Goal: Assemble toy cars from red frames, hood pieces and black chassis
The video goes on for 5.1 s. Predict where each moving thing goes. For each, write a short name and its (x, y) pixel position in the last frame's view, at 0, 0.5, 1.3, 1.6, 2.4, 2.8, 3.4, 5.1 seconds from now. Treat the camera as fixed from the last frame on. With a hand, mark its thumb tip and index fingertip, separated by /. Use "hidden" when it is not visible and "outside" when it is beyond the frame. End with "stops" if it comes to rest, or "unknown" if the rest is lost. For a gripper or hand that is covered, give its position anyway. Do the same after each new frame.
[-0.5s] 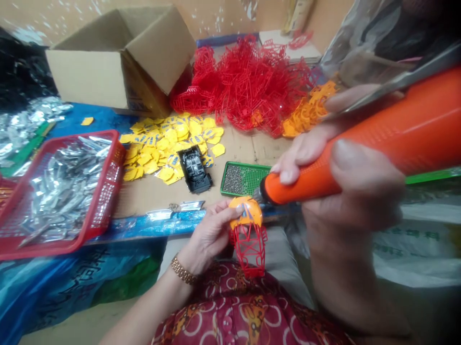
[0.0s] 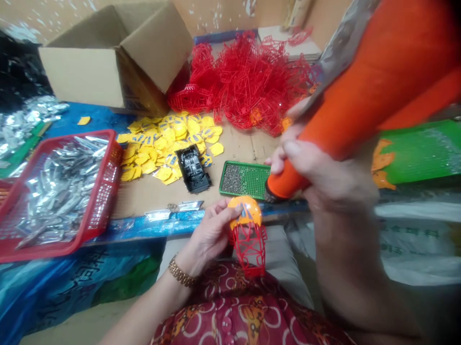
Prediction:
orange electric screwdriver: (364, 96) (422, 74) (367, 83) (367, 86) (367, 82) (368, 80) hidden hidden
red car frame with orange hood: (249, 235) (251, 239) (250, 229) (250, 230) (251, 228) (251, 229) (247, 221) (248, 222)
left hand: (247, 209)/(242, 206) (256, 221)/(253, 210) (253, 212)/(253, 206) (253, 213)/(253, 207) (257, 214)/(254, 208) (256, 211)/(253, 205) (250, 205)/(247, 198) (244, 207)/(243, 198)
right hand: (280, 144)/(293, 126) (312, 131)/(334, 111) (289, 120)/(302, 111) (288, 122)/(299, 120) unknown

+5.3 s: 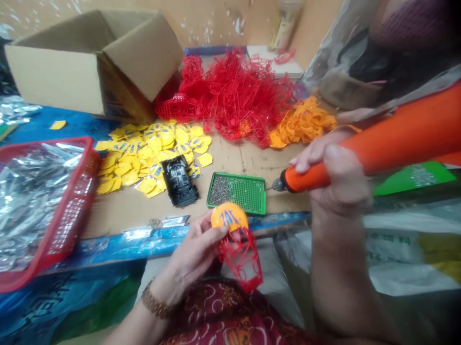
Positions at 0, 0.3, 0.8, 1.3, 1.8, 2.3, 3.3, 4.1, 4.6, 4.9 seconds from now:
orange electric screwdriver: (389, 144) (379, 119) (356, 115) (351, 111) (356, 114) (351, 164) hidden (360, 195) (355, 188) (341, 161)
red car frame with orange hood: (237, 244) (241, 245) (233, 238) (230, 238) (229, 240) (230, 238) (231, 250) (238, 246) (227, 244) (223, 238)
left hand: (235, 228)/(235, 213) (237, 225)/(240, 221) (228, 212)/(234, 209) (227, 215)/(230, 211) (227, 210)/(223, 216) (224, 210)/(222, 215) (230, 215)/(227, 222) (227, 218)/(225, 219) (226, 220)/(224, 218) (223, 226)/(224, 218)
right hand: (324, 140)/(332, 138) (308, 138)/(326, 127) (288, 142)/(300, 131) (278, 140)/(294, 127) (281, 141)/(298, 123) (335, 134)/(330, 159) (266, 185)/(271, 159) unknown

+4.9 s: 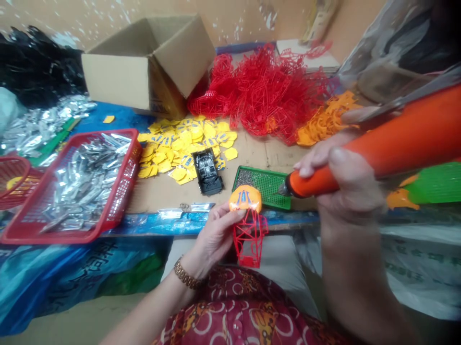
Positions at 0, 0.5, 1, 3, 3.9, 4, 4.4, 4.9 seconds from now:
orange electric screwdriver: (393, 146) (374, 121) (423, 15) stops
red car frame with orange hood: (248, 224) (243, 219) (186, 218) (162, 218) (204, 205) (207, 203) (186, 218) (211, 231)
black car chassis: (207, 172) (207, 172) (207, 172) (199, 197) (231, 196) (234, 193) (235, 207) (219, 259)
left hand: (250, 213)/(249, 207) (250, 217)/(248, 209) (184, 213)/(190, 204) (148, 202)/(158, 193) (194, 189)/(195, 173) (196, 188)/(197, 171) (176, 206)/(187, 200) (219, 210)/(224, 203)

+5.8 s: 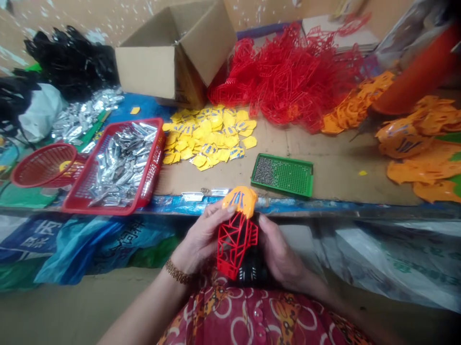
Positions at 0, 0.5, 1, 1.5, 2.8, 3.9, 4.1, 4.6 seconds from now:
red car frame with orange hood: (237, 232) (243, 236) (245, 228) (247, 237) (234, 209) (229, 216) (230, 221) (234, 219)
black car chassis: (251, 257) (254, 260) (254, 254) (249, 258) (239, 225) (236, 230) (237, 235) (240, 233)
left hand: (240, 210)/(240, 206) (240, 218)/(243, 209) (240, 211)/(242, 201) (247, 226)/(247, 213) (237, 204)/(231, 196) (233, 215)/(232, 205) (236, 220)/(235, 210) (243, 222)/(237, 208)

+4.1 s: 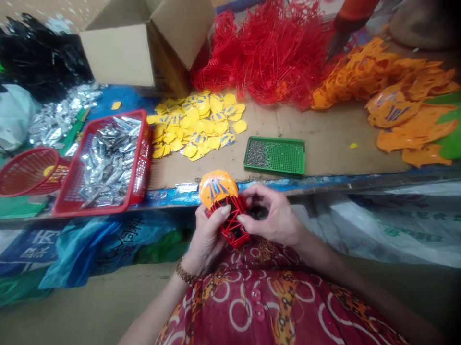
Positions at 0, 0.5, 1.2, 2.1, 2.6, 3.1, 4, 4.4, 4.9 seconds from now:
red car frame with orange hood: (225, 206) (229, 204) (237, 197) (231, 201) (199, 194) (194, 192) (214, 185) (207, 178) (204, 180)
black car chassis: (233, 218) (237, 217) (243, 208) (236, 217) (207, 208) (200, 202) (223, 204) (213, 190) (209, 191)
yellow roof piece with blue stripes: hidden hidden hidden hidden hidden hidden (218, 186) (225, 175) (216, 177)
left hand: (231, 204)/(229, 195) (237, 205)/(231, 193) (233, 195)/(234, 189) (238, 207)/(230, 185) (196, 197)/(202, 182) (190, 191)/(193, 180) (217, 191)/(213, 170) (220, 186)/(204, 169) (217, 185)/(205, 172)
right hand: (237, 218)/(239, 201) (244, 215)/(245, 203) (242, 218)/(245, 188) (250, 208)/(254, 177) (239, 127)/(238, 126) (215, 110)/(217, 103) (233, 200)/(221, 198) (233, 186)/(223, 183) (227, 191)/(214, 188)

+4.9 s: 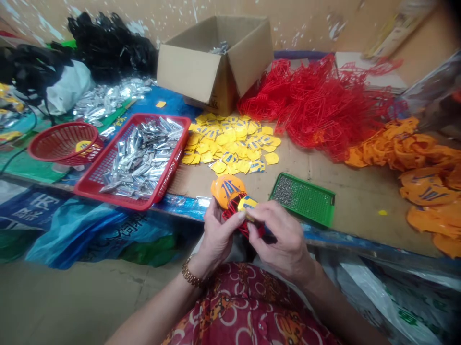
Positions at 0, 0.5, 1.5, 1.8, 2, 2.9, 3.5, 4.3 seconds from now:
red car frame with orange hood: (233, 202) (239, 205) (237, 197) (259, 193) (261, 191) (267, 195) (264, 194) (254, 197)
black car chassis: (235, 216) (241, 218) (238, 209) (249, 198) (251, 198) (257, 201) (257, 200) (245, 208)
yellow roof piece with blue stripes: (248, 205) (251, 211) (258, 208) (279, 205) (280, 205) (281, 204) (278, 204) (269, 207)
left hand: (247, 213)/(233, 194) (248, 216)/(238, 196) (249, 209)/(239, 193) (271, 213)/(260, 199) (273, 211)/(263, 202) (276, 210)/(266, 205) (273, 210)/(267, 204) (273, 217)/(257, 197)
right hand: (254, 222)/(245, 217) (255, 219)/(256, 208) (258, 221)/(262, 208) (280, 218)/(280, 204) (281, 216)/(279, 206) (282, 216)/(278, 207) (279, 217)/(275, 207) (270, 223)/(272, 211)

